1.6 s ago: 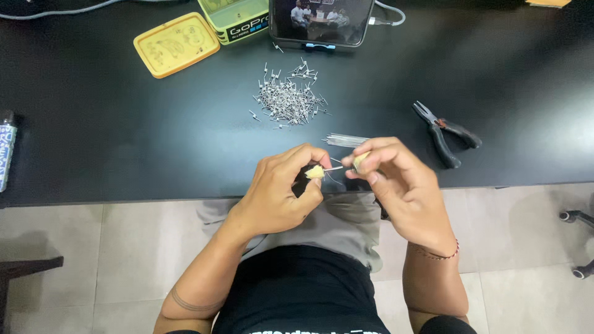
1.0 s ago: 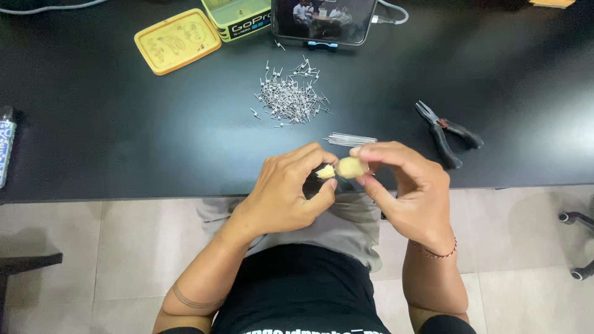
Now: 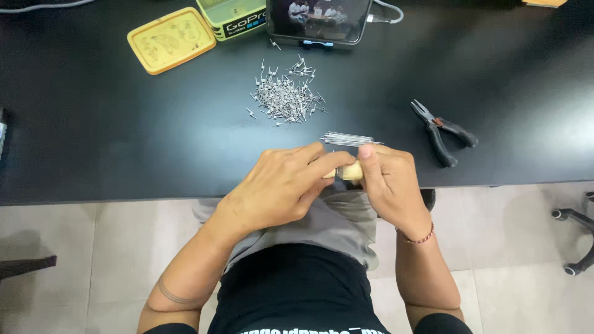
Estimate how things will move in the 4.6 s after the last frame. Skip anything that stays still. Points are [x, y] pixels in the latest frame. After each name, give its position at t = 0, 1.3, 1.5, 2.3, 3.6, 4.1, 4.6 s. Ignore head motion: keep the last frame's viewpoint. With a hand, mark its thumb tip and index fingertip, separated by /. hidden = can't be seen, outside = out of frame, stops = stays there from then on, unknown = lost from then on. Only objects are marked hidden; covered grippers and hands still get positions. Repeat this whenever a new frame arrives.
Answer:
black-handled coiling rod with yellow tape: [328, 174] [310, 147] [305, 148] [282, 156] [306, 173] [316, 176] [327, 178]
wooden winding tool with yellow tape: [353, 171] [373, 149] hidden hidden [366, 180] [352, 168] [355, 174]
thin metal wire: [336, 167] [327, 143] hidden hidden hidden hidden hidden
thin metal wire: hidden [343, 160] [343, 161] [353, 152] [332, 175] [336, 177] [341, 163]
left hand: [329, 177]/[346, 160] [320, 163]/[317, 134] [294, 131]/[272, 76] [304, 166]/[285, 142] [313, 181]/[324, 167] [327, 182]/[334, 169] [331, 186]/[332, 165]
right hand: [362, 146]/[362, 189] [374, 156]/[368, 138] [366, 165]/[356, 159] [363, 162]/[364, 163] [356, 191]/[340, 179] [359, 175]/[360, 161] [361, 161]/[376, 185]

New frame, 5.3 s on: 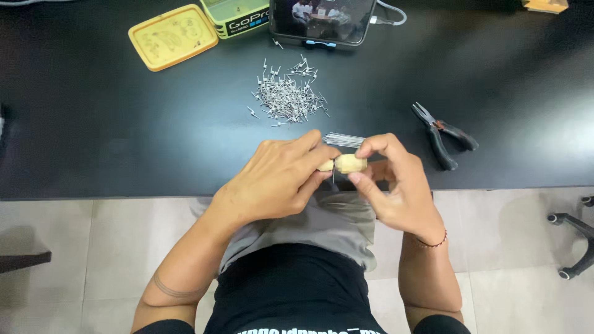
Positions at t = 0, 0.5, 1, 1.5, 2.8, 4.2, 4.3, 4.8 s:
black-handled coiling rod with yellow tape: [323, 166] [321, 163] [324, 161] [286, 100] [323, 212] [316, 181] [316, 180] [326, 180]
wooden winding tool with yellow tape: [352, 164] [350, 159] [359, 156] hidden [389, 203] [348, 175] stops
thin metal wire: [334, 173] [333, 168] [339, 159] hidden hidden hidden hidden hidden
thin metal wire: hidden hidden hidden [342, 169] [341, 213] [336, 184] stops
left hand: [324, 171]/[333, 160] [327, 170]/[330, 158] [328, 172]/[326, 152] [267, 120]/[274, 79] [331, 216]/[330, 207] [325, 186]/[330, 174] [324, 185]/[326, 175] [327, 183]/[347, 161]
right hand: [351, 174]/[361, 157] [350, 169]/[360, 152] [355, 163]/[356, 148] [352, 195]/[355, 175] [358, 196]/[350, 206] [356, 179]/[356, 162] [354, 178]/[352, 166] [368, 161]/[350, 173]

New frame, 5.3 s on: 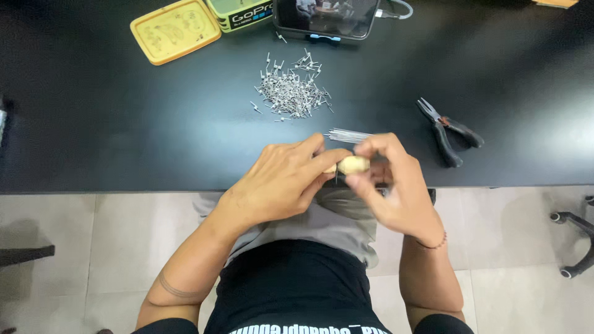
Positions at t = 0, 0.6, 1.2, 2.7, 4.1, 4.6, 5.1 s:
black-handled coiling rod with yellow tape: [329, 169] [328, 165] [323, 165] [296, 108] [322, 207] [317, 179] [318, 173]
wooden winding tool with yellow tape: [355, 165] [355, 163] [365, 161] hidden hidden [388, 198] [370, 165]
thin metal wire: [336, 174] [340, 164] [338, 161] hidden hidden hidden hidden
thin metal wire: hidden hidden hidden hidden [341, 206] [334, 183] [338, 174]
left hand: [329, 174]/[346, 158] [333, 172]/[337, 158] [328, 178]/[326, 158] [316, 127]/[287, 89] [331, 215]/[331, 205] [327, 189]/[337, 178] [320, 182]/[332, 167]
right hand: [361, 160]/[354, 148] [360, 162]/[361, 158] [366, 167]/[367, 150] [369, 143]/[367, 142] [366, 181]/[350, 194] [355, 188]/[342, 188] [367, 176]/[375, 159]

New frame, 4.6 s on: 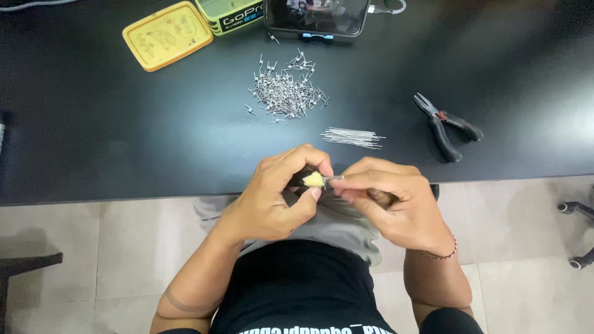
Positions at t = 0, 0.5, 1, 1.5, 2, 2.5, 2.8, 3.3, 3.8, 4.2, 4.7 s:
black-handled coiling rod with yellow tape: [307, 180] [309, 174] [312, 174] [317, 172] [316, 167] [318, 164] [317, 163] [304, 158] [290, 153] [317, 200] [316, 176]
wooden winding tool with yellow tape: [381, 197] [361, 164] [346, 168] [347, 169] [345, 163] [346, 160] [345, 160] [370, 161] [397, 162] [394, 196] [389, 191]
thin metal wire: [325, 184] [330, 175] [330, 190] [329, 183] [329, 174] [330, 161] [330, 162] hidden hidden hidden hidden
thin metal wire: hidden hidden hidden hidden hidden hidden hidden hidden hidden [337, 200] [333, 180]
left hand: [318, 190]/[327, 179] [312, 183]/[323, 167] [321, 181]/[322, 170] [321, 179]/[327, 167] [322, 175]/[329, 156] [323, 170]/[329, 151] [322, 172]/[320, 156] [300, 125]/[267, 66] [309, 162]/[295, 134] [326, 204]/[328, 198] [325, 186]/[337, 173]
right hand: [347, 188]/[333, 188] [359, 176]/[365, 158] [346, 175]/[349, 157] [347, 179]/[354, 165] [348, 170]/[351, 153] [352, 156]/[350, 148] [353, 149]/[349, 165] [371, 147]/[366, 141] [371, 148]/[370, 151] [356, 183]/[346, 192] [347, 183]/[343, 182]

